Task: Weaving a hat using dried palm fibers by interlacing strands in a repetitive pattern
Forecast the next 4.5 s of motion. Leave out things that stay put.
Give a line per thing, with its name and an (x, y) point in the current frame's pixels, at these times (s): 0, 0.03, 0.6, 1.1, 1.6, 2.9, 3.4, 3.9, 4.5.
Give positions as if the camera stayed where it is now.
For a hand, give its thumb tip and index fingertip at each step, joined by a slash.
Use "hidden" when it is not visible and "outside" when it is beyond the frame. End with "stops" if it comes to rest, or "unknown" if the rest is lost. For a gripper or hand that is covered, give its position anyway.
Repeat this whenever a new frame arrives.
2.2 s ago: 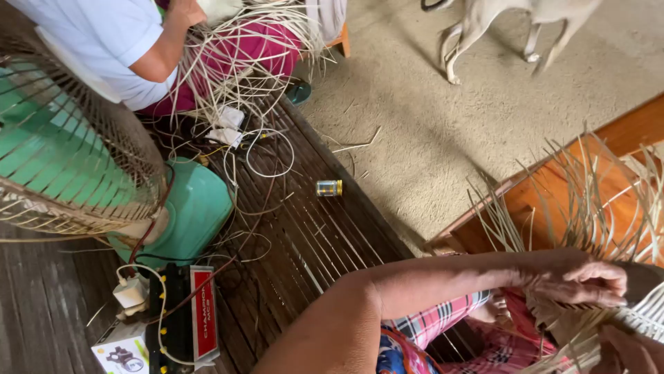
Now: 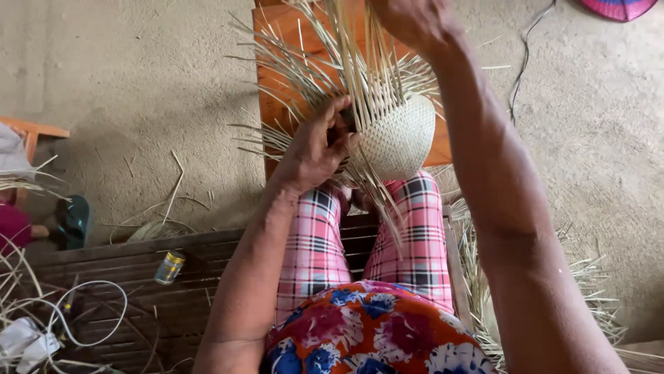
partly woven palm fiber hat: (386, 135) (386, 135) (383, 138) (384, 137) (374, 145) (370, 141) (378, 137) stops
left hand: (361, 138)/(352, 102) (361, 138)/(353, 100) (356, 146)/(354, 107) (358, 145)/(356, 110) (360, 140)/(360, 106) (361, 135)/(368, 127) (360, 134)/(355, 114) (359, 133)/(354, 114) (371, 123)/(355, 111)

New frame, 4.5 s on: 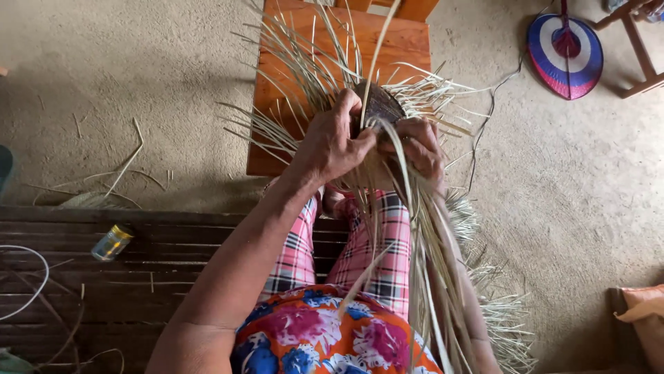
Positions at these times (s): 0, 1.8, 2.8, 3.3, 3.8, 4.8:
left hand: (373, 129)/(360, 114) (374, 139)/(382, 91) (378, 128)/(385, 116) (388, 122)/(383, 112) (380, 122)/(385, 107) (392, 123)/(393, 102)
right hand: (375, 156)/(380, 147) (422, 94)/(416, 99) (397, 145)/(394, 131) (390, 137)/(392, 134) (395, 133)/(396, 133) (397, 111)/(398, 115)

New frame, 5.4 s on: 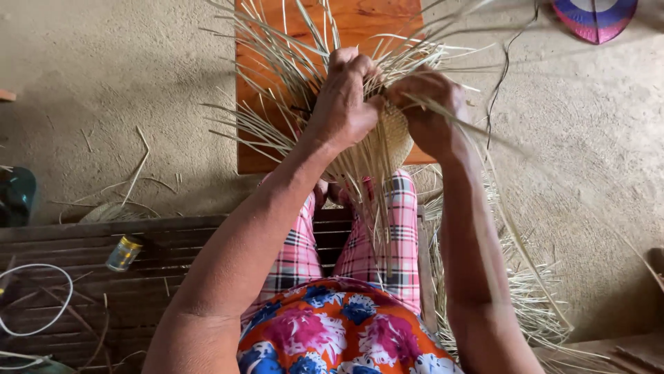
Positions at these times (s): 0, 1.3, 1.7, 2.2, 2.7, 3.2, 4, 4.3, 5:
partly woven palm fiber hat: (373, 127) (379, 123) (371, 130) (369, 124) (367, 132) (362, 137) (360, 128) (365, 129) (352, 132)
left hand: (390, 101)/(376, 80) (387, 95)/(365, 72) (395, 85)/(336, 40) (406, 73)/(338, 21) (342, 124)/(323, 131) (336, 123)/(333, 119) (341, 126)/(339, 117) (338, 126)/(338, 106) (339, 126)/(344, 87)
right hand: (392, 94)/(388, 94) (414, 159)/(396, 156) (391, 91)/(396, 111) (368, 112)/(362, 111) (378, 126)/(369, 126) (397, 120)/(376, 114) (349, 135)/(333, 132) (427, 119)/(444, 67) (344, 106)/(346, 105)

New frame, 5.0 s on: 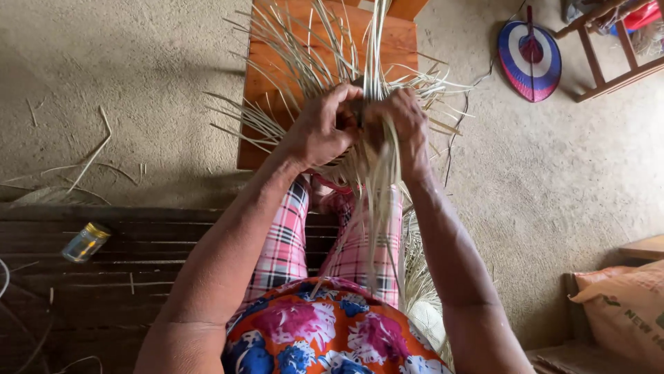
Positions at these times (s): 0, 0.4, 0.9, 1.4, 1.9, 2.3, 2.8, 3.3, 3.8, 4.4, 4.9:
left hand: (360, 133)/(370, 99) (360, 134)/(372, 96) (357, 135)/(364, 101) (361, 135)/(366, 95) (355, 131)/(364, 113) (359, 126)/(361, 109) (360, 129)/(367, 100) (364, 128)/(378, 113) (367, 124)/(378, 100) (376, 123)/(371, 103) (375, 120)/(369, 101)
right hand: (368, 116)/(368, 115) (399, 70)/(402, 67) (380, 102)/(362, 89) (390, 126)/(379, 123) (365, 142)/(369, 134) (363, 146)/(368, 132) (373, 134)/(372, 124) (372, 141)/(375, 139) (382, 132)/(382, 128) (382, 136)/(382, 130) (385, 139)/(384, 135)

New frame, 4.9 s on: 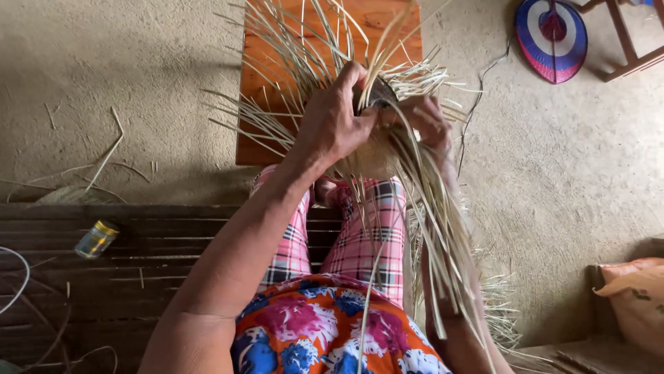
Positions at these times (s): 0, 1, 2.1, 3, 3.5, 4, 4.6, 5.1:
partly woven palm fiber hat: (376, 135) (377, 133) (377, 134) (381, 131) (380, 130) (382, 130) (384, 127) (393, 132)
left hand: (372, 112)/(364, 92) (380, 103)/(361, 78) (386, 105)/(389, 91) (384, 101)/(389, 94) (379, 104)/(386, 72) (357, 42)/(344, 54) (410, 133)/(407, 97) (397, 115)/(399, 96)
right hand: (381, 131)/(380, 127) (390, 122)/(391, 117) (401, 105)/(400, 103) (405, 102)/(402, 109) (402, 87)/(406, 93) (408, 198)/(366, 194) (417, 94)/(409, 97) (425, 95)/(432, 104)

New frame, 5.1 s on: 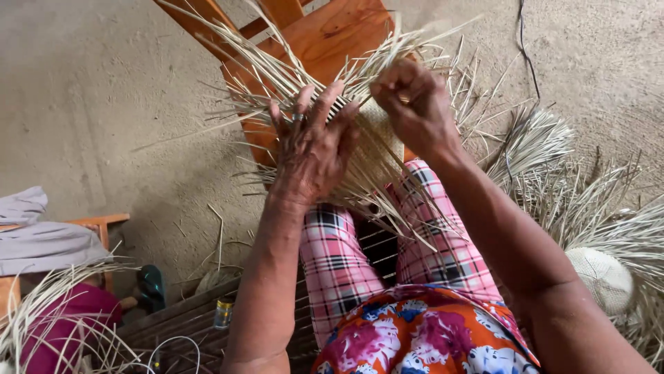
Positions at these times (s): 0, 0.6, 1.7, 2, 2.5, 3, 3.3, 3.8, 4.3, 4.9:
partly woven palm fiber hat: (361, 145) (355, 151) (347, 157) (347, 156) (353, 153) (352, 152) (353, 152) (347, 152) (357, 142) (356, 146)
left hand: (357, 128)/(354, 106) (318, 155)/(313, 161) (322, 155)/(315, 160) (318, 154)/(315, 163) (324, 147)/(317, 163) (315, 146)/(309, 135) (321, 144)/(312, 127) (324, 148)/(314, 127) (324, 150)/(318, 128) (322, 155)/(309, 123)
right hand: (368, 97)/(378, 102) (371, 119)/(350, 110) (319, 136)/(313, 137) (316, 138)/(309, 147) (391, 152)/(384, 155) (326, 172)/(320, 155) (361, 167)/(327, 141) (325, 159)/(326, 152) (290, 13)/(298, 13) (342, 106)/(332, 69)

